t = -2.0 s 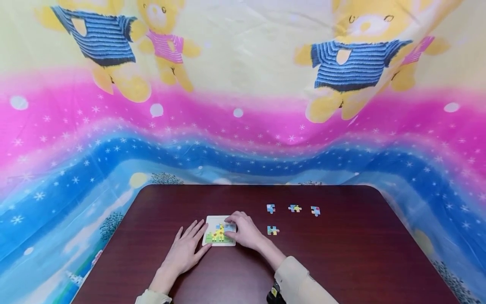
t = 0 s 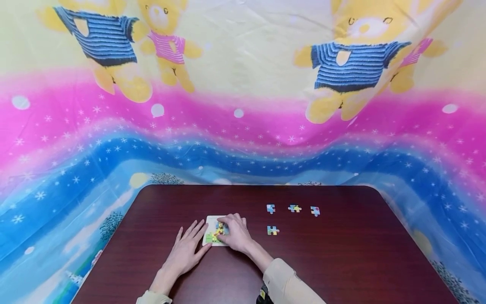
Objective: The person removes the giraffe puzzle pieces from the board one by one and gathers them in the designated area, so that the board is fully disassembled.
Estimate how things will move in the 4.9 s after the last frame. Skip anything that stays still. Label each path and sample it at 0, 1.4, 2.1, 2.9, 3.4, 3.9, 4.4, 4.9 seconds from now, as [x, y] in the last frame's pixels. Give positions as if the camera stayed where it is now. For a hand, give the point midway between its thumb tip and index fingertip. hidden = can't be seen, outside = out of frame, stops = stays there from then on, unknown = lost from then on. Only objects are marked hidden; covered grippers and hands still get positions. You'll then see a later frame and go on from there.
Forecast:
yellow and blue giraffe body puzzle piece: [220, 228] [290, 227] [300, 231] stops
right hand: [219, 230] [290, 228] [300, 231] [258, 231] [236, 233] stops

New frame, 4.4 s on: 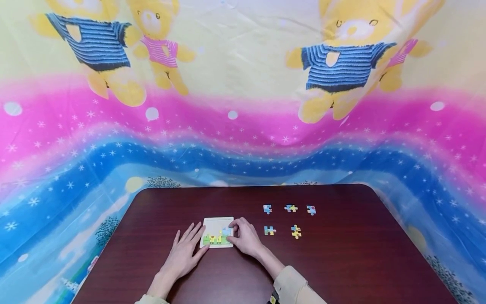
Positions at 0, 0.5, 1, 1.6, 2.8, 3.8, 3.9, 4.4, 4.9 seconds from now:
light blue puzzle piece: [227, 232] [226, 230] [226, 231] [227, 230] [307, 222] [318, 232] stops
right hand: [230, 235] [229, 233] [229, 233] [229, 233] [312, 223] [319, 228] [312, 226] [248, 232] [213, 236]

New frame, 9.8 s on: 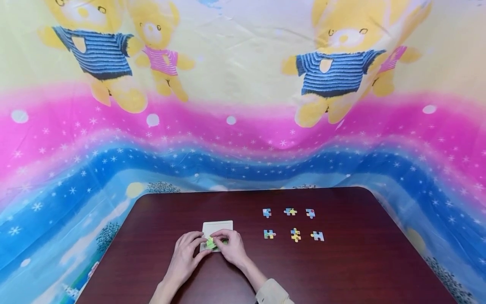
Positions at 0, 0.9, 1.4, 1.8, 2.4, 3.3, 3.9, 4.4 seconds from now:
green corner puzzle piece with yellow tab: [210, 243] [232, 241] [270, 261] stops
right hand: [214, 239] [237, 244] [273, 262] [275, 265] [236, 240] [219, 246] [215, 245] [213, 247]

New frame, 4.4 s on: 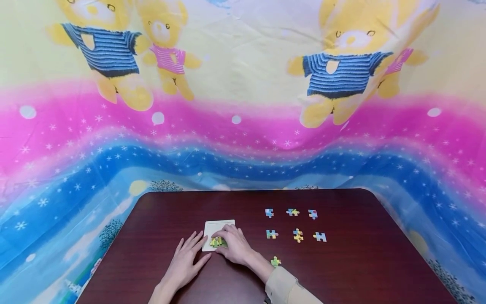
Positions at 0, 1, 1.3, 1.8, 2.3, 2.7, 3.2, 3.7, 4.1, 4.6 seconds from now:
green and yellow giraffe legs puzzle piece: [216, 241] [218, 243] [222, 239] [263, 241] [298, 260] [302, 264] stops
right hand: [216, 246] [218, 245] [223, 242] [263, 243] [297, 261] [303, 265] [269, 241] [236, 236] [231, 241] [229, 244]

